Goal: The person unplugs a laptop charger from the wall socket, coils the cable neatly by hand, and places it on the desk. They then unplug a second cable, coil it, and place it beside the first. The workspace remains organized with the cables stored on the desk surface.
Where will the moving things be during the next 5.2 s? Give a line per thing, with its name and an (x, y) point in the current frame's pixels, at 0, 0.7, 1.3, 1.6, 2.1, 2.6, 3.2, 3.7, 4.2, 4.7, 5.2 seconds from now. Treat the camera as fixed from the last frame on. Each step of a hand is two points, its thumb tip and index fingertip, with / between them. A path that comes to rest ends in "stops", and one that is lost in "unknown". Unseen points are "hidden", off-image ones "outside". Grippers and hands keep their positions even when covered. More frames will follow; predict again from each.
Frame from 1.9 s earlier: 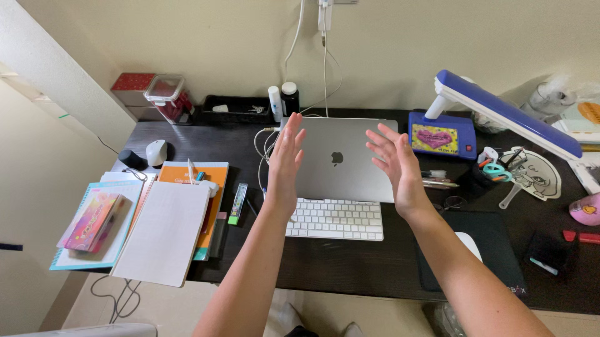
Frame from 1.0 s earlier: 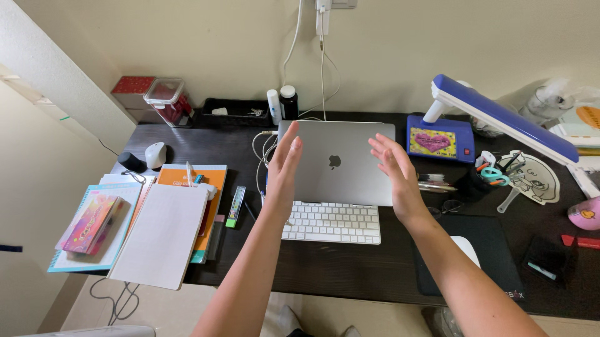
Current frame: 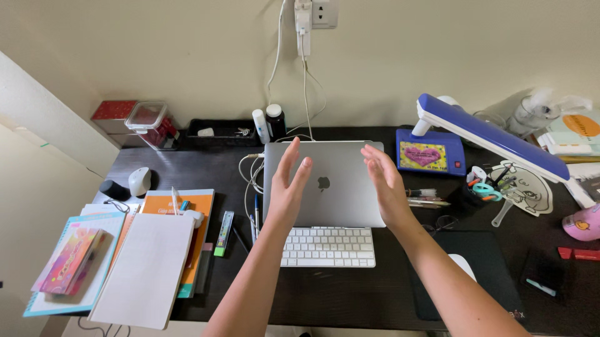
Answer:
left hand: (309, 160)/(297, 139) (290, 181)/(263, 154) (279, 187)/(275, 193) (278, 183)/(274, 187) (280, 180)/(275, 184) (282, 172)/(266, 170) (263, 157)/(263, 140) (260, 154)/(263, 156) (262, 154)/(260, 155) (260, 155)/(260, 152) (241, 139)/(238, 136)
right hand: (373, 161)/(366, 147) (367, 173)/(396, 164) (365, 184)/(373, 190) (367, 186)/(376, 184) (368, 183)/(376, 181) (366, 174)/(386, 165) (325, 165)/(340, 132) (319, 166)/(335, 137) stops

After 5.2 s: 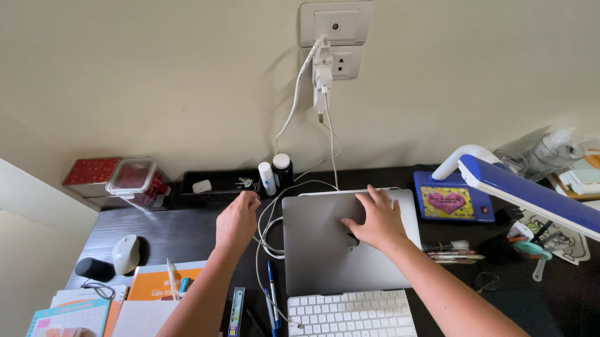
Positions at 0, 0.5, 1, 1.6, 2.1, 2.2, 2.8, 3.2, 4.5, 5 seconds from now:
coiled white charging cable: (270, 236) (228, 234) (235, 218) (188, 230) (226, 232) (236, 232) (225, 240) (222, 216) (228, 142) (282, 108)
thin white cable: (334, 164) (334, 164) (334, 164) (334, 164) (334, 164) (334, 164) (334, 164) (334, 164) (247, 217) (244, 221)
left hand: (257, 202)/(254, 198) (254, 189)/(250, 184) (255, 183)/(251, 176) (224, 190)/(219, 184) (241, 229)/(235, 202) (254, 238)/(253, 209) (260, 219)/(262, 210) (253, 213)/(255, 207) (245, 251)/(242, 276) (280, 268)/(261, 249)
right hand: (345, 224)/(361, 195) (271, 233)/(273, 209) (282, 236)/(274, 211) (265, 236)/(260, 233) (267, 220)/(272, 219) (268, 216)/(273, 220) (280, 210)/(274, 216) (272, 199)/(274, 195) (302, 111)/(293, 121) (344, 64)/(327, 80)

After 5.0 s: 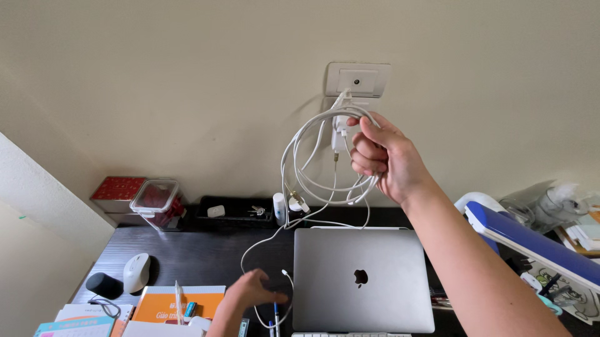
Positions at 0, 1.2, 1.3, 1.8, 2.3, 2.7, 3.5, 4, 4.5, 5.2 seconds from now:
coiled white charging cable: (330, 159) (342, 224) (342, 226) (327, 246) (323, 255) (328, 252) (332, 256) (332, 231) (343, 199) (363, 147)
thin white cable: (253, 246) (298, 164) (298, 149) (346, 82) (401, 117) (372, 189) (372, 207) (326, 321) stops
left hand: (284, 298)/(266, 276) (288, 163)/(283, 171) (287, 146)/(281, 156) (350, 27)/(331, 42) (391, 75)/(399, 87) (386, 140)/(388, 143) (339, 206)/(336, 209) (344, 172)/(325, 179) (348, 141)/(329, 174) (339, 141)/(342, 162)
right hand: (369, 116)/(353, 127) (368, 186)/(359, 196) (366, 189)/(359, 199) (335, 215)/(330, 222) (315, 227)/(309, 232) (321, 214)/(329, 221) (322, 218)/(323, 227) (332, 192)/(325, 198) (365, 162)/(355, 168) (402, 137)/(391, 143)

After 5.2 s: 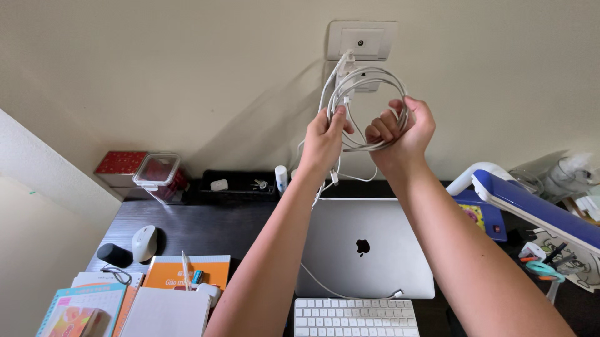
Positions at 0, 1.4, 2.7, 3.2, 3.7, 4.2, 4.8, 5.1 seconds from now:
coiled white charging cable: (367, 110) (377, 145) (385, 161) (385, 160) (381, 158) (380, 156) stops
white power adapter: (342, 108) (342, 108) (342, 108) (343, 99) (343, 98) (342, 99) (343, 91) (345, 92)
left hand: (342, 105)/(345, 127) (360, 165)/(359, 143) (336, 126)/(324, 119) (354, 107)/(336, 100) (351, 101)/(334, 97) (347, 101)/(332, 89) (350, 97)/(333, 88) (355, 103)/(333, 93)
right hand: (407, 98)/(396, 106) (394, 117)/(397, 126) (388, 130)/(415, 143) (384, 130)/(411, 138) (382, 128)/(409, 137) (381, 126)/(407, 136) (374, 128)/(406, 134) (372, 128)/(401, 135)

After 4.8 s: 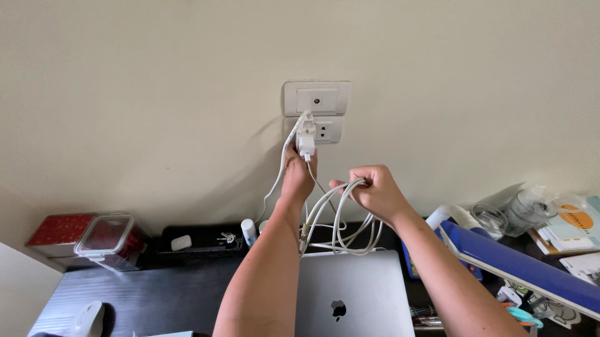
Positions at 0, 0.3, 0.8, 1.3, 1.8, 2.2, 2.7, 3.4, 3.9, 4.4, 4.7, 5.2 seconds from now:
coiled white charging cable: (345, 217) (342, 216) (341, 215) (340, 212) (346, 216) (345, 228) (354, 247) (353, 268) (371, 273) (382, 302) (401, 319) outside
white power adapter: (303, 154) (305, 154) (305, 157) (302, 158) (311, 186) (314, 167) (335, 198) (349, 218) (363, 219) (377, 260) (407, 286) (420, 316)
thin white cable: (320, 187) (320, 187) (320, 187) (320, 187) (320, 187) (320, 187) (320, 187) (319, 192) (322, 244) (320, 275) (338, 259) outside
left hand: (313, 150)/(296, 139) (319, 154)/(296, 143) (316, 157)/(297, 147) (312, 157)/(295, 152) (319, 189)/(301, 183) (322, 174)/(305, 162) (326, 178)/(344, 184) (325, 187)/(346, 193) (297, 178)/(312, 190) (320, 206)/(324, 205) (332, 242)/(337, 243) (345, 234)/(326, 225)
right hand: (338, 186)/(371, 193) (337, 186)/(367, 194) (335, 185)/(367, 190) (336, 183)/(367, 187) (336, 188)/(367, 194) (344, 200)/(375, 203) (345, 212)/(358, 215) (359, 234)/(358, 235) (385, 238)/(374, 224) (390, 259)/(390, 251) (403, 264)/(406, 262) (455, 320)/(438, 302)

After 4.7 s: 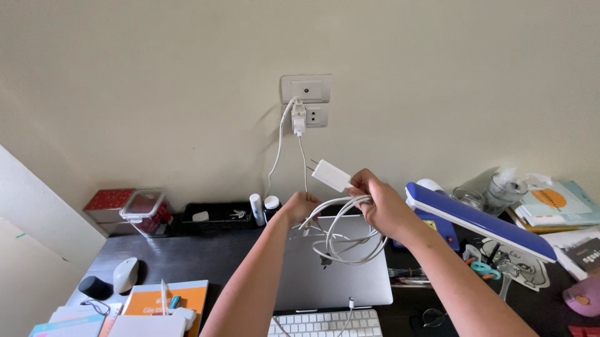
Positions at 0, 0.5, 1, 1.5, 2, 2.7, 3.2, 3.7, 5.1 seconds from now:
coiled white charging cable: (349, 230) (373, 258) (380, 261) (379, 252) (378, 279) (361, 323) (333, 334) outside (280, 321)
white power adapter: (332, 175) (340, 203) (360, 205) (332, 188) (346, 219) (328, 264) (297, 284) (269, 294) (239, 322)
thin white cable: (306, 187) (292, 332) stops
left hand: (317, 206)/(322, 207) (320, 186)/(308, 183) (380, 222)/(367, 199) (351, 199)/(343, 181) (361, 209)/(355, 208) (342, 260)/(332, 253) (309, 280)/(304, 268) (281, 290)/(276, 279) (243, 331)/(233, 315)
right hand: (350, 190)/(355, 193) (384, 228)/(371, 214) (390, 228)/(381, 212) (379, 208)/(379, 202) (370, 255)/(374, 240) (362, 260)/(358, 280) (327, 276)/(319, 284) (292, 282)/(288, 293) (259, 285)/(267, 296)

